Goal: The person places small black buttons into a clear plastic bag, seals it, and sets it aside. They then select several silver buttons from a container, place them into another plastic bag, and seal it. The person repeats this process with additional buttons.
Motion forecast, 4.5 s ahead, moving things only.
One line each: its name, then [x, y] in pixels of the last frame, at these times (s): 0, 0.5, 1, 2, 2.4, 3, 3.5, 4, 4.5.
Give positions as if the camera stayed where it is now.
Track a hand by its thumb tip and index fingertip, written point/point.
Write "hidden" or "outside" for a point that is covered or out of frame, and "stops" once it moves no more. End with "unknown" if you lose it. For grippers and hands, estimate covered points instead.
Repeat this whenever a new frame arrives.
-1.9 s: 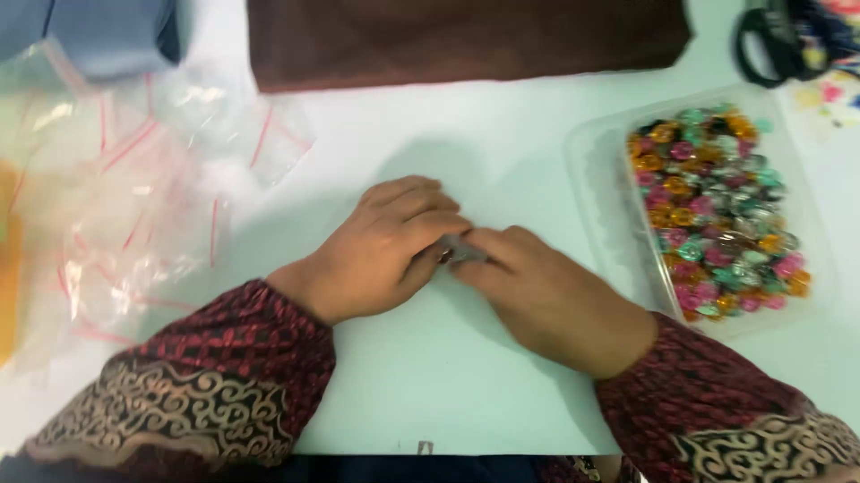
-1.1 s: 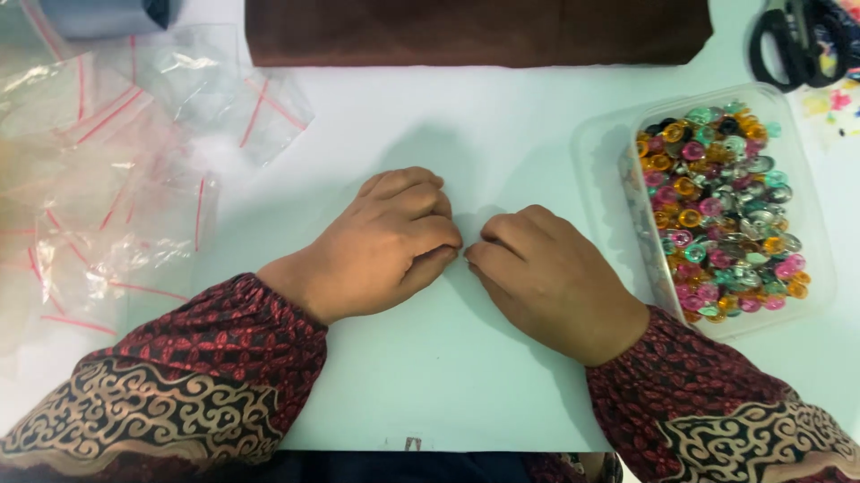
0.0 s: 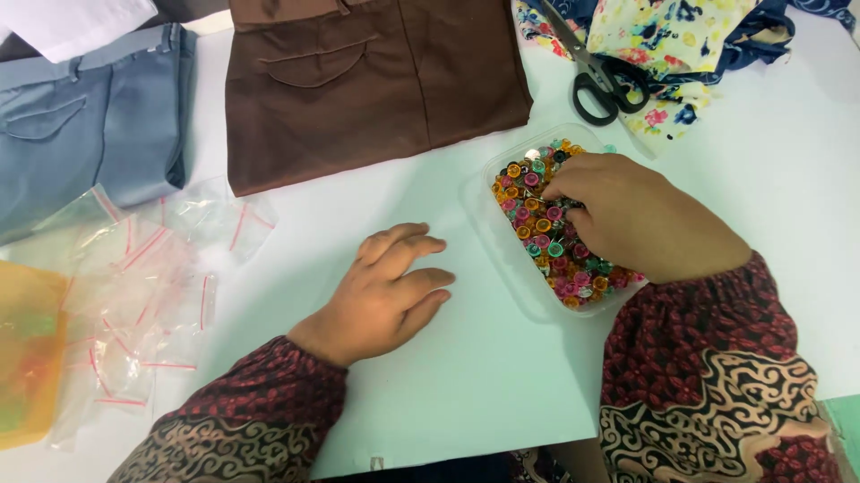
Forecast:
silver button: hidden hidden [404, 328] [381, 291] [385, 295] [398, 293] stops
left hand: [446, 289]/[447, 280] [542, 214]/[544, 194] [408, 328]/[388, 318] [356, 320]/[356, 313] [369, 313]/[369, 310] [368, 317]/[369, 301] [572, 232]/[567, 231] [583, 223]/[579, 222] [371, 255]/[361, 260]
right hand: [578, 208]/[546, 196] [571, 181]/[566, 181] [401, 324]/[390, 326] [405, 303]/[394, 290] [382, 308]/[371, 304] [564, 221]/[549, 205] [607, 226]/[591, 224] [603, 209]/[603, 205] [451, 272]/[445, 267]

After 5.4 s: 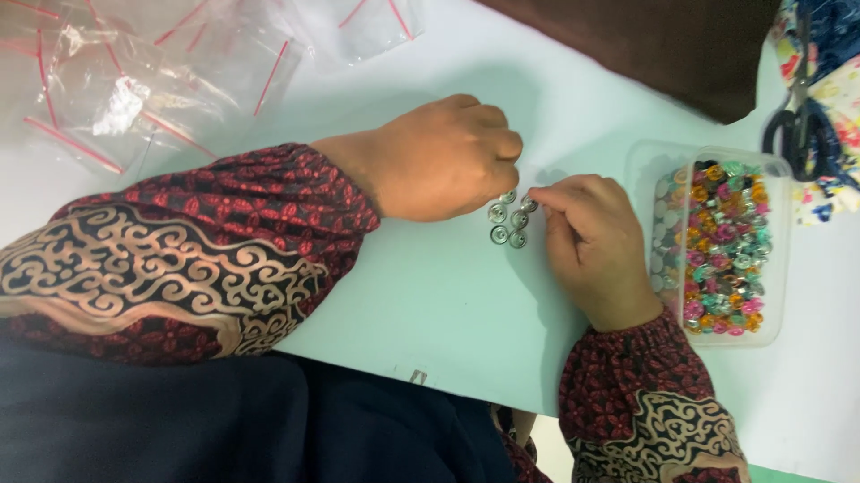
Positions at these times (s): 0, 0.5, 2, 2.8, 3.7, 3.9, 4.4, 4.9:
silver button: hidden hidden hidden hidden [483, 192] [477, 213] stops
left hand: [497, 176]/[478, 183] [510, 183]/[491, 185] [693, 360]/[681, 327] [731, 243]/[733, 237] [482, 192]/[476, 190] [476, 202]/[472, 204] [472, 204]/[477, 194] [475, 201]/[486, 194]
right hand: [556, 204]/[535, 191] [549, 223]/[533, 215] [758, 251]/[751, 239] [796, 223]/[787, 217] [559, 269]/[547, 269] [556, 232]/[550, 232] [565, 223]/[541, 208] [559, 258]/[539, 237]

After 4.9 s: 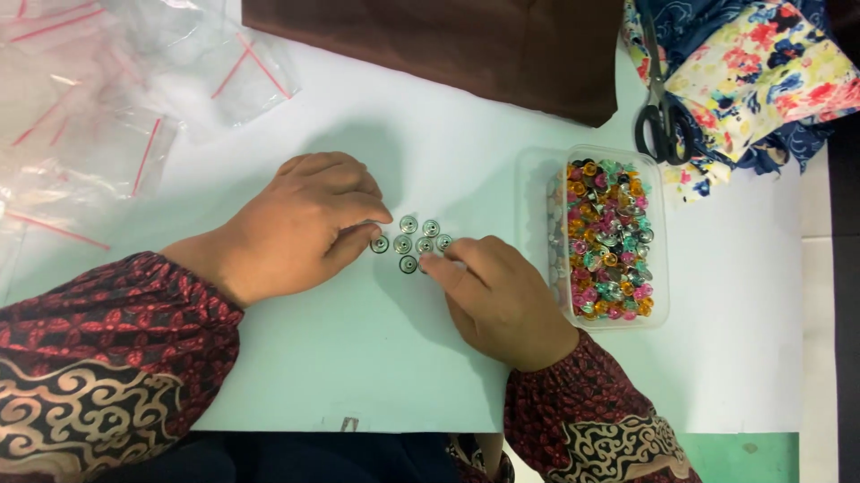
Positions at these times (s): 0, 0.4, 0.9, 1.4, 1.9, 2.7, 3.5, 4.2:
silver button: hidden hidden hidden hidden hidden hidden [521, 288] [480, 198]
left hand: [371, 230]/[381, 221] [378, 221]/[390, 219] [514, 272]/[520, 269] [597, 264]/[578, 251] [605, 222]/[610, 225] [608, 216]/[610, 221] [367, 226]/[369, 227] [360, 194]/[363, 217]
right hand: [452, 269]/[428, 254] [637, 224]/[619, 209] [623, 247]/[615, 221] [610, 239]/[616, 240] [654, 241]/[656, 227] [662, 224]/[659, 210] [540, 282]/[532, 299] [474, 201]/[481, 200]

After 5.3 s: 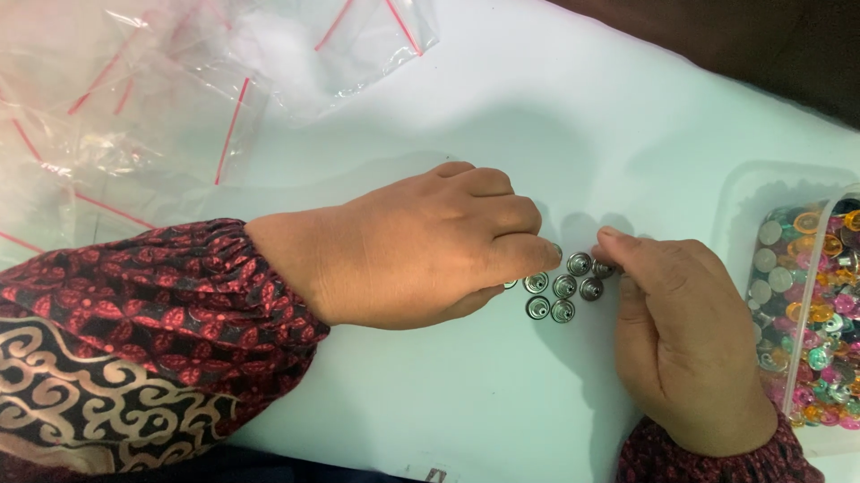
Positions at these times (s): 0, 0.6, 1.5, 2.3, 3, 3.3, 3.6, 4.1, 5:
silver button: [562, 311] [566, 315] [584, 330] stops
silver button: hidden [553, 265] [565, 285] stops
silver button: [579, 264] [583, 278] [595, 298] stops
silver button: [603, 268] [603, 296] [612, 321] stops
small clear zip bag with red strip: [374, 40] [374, 40] [374, 40] [374, 40] [370, 75] [279, 213] hidden hidden hidden
left hand: [502, 269]/[543, 260] [503, 314]/[514, 264] [536, 266]/[543, 196] outside outside outside unknown
right hand: [633, 278]/[608, 239] [560, 335]/[587, 259] [670, 282]/[686, 204] [623, 464]/[618, 422] [279, 221]/[305, 134] [223, 434]/[168, 362] unknown

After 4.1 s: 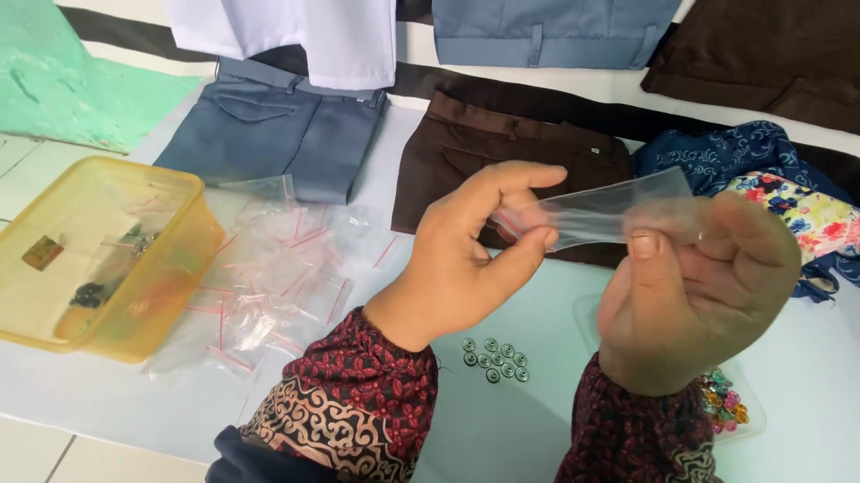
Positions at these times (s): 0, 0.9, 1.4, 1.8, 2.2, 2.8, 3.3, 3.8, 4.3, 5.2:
silver button: [520, 360] [520, 360] [520, 360] [520, 360] [520, 360] [520, 360] [520, 360] [520, 360] [534, 347] hidden
small clear zip bag with red strip: [605, 215] [564, 226] [574, 227] [563, 239] [560, 255] [535, 268] [531, 259] [478, 301] [476, 338] [489, 349]
left hand: [551, 231]/[559, 179] [539, 241]/[549, 183] [545, 232]/[528, 241] [553, 256]/[512, 255] [552, 278]/[514, 268] [535, 328]/[571, 242] [545, 306]/[559, 245] [498, 332]/[495, 276] [489, 358]/[487, 306] [497, 373]/[500, 320]
right hand: [644, 232]/[717, 212] [574, 232]/[583, 194] [604, 225]/[619, 195] [616, 248]/[561, 253] [558, 269]/[549, 266] [559, 275]/[535, 290] [548, 273]/[520, 242] [541, 315]/[544, 292] [539, 359]/[536, 347] [541, 360]/[537, 350]

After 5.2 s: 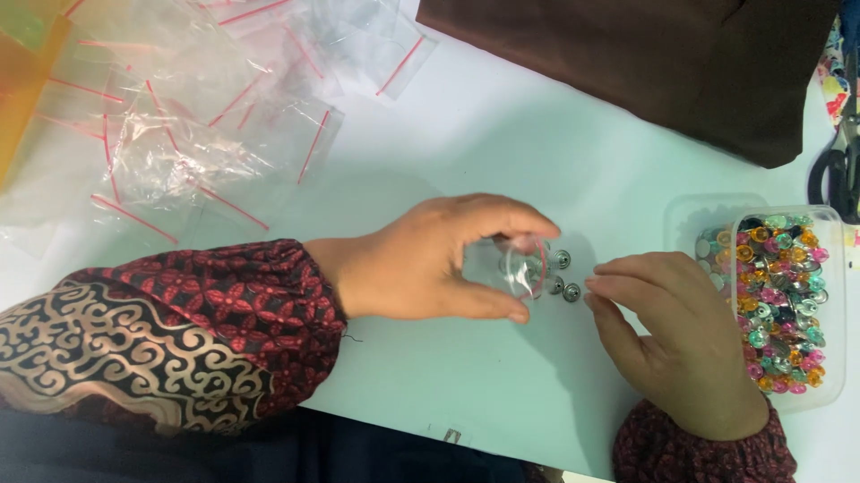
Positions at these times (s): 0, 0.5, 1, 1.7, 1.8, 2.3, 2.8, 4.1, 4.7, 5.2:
silver button: [571, 291] [582, 313] [595, 342] hidden hidden hidden hidden hidden hidden hidden
small clear zip bag with red strip: [511, 266] [519, 299] [527, 328] [507, 276] [514, 283] [519, 301] [497, 246] [507, 277] [510, 283] [519, 332]
left hand: [522, 322]/[555, 238] [517, 353]/[555, 264] [525, 380]/[567, 295] [513, 343]/[555, 237] [514, 339]/[558, 224] [517, 352]/[560, 272] [516, 318]/[543, 218] [520, 334]/[550, 221] [514, 339]/[550, 243] [515, 375]/[561, 308]
right hand: [589, 298]/[590, 285] [574, 303]/[562, 289] [604, 352]/[613, 364] [559, 306]/[543, 293] [555, 304]/[538, 287] [598, 334]/[601, 340] [589, 267]/[588, 264] [539, 301]/[540, 298] [558, 305]/[554, 306] [587, 340]/[592, 345]

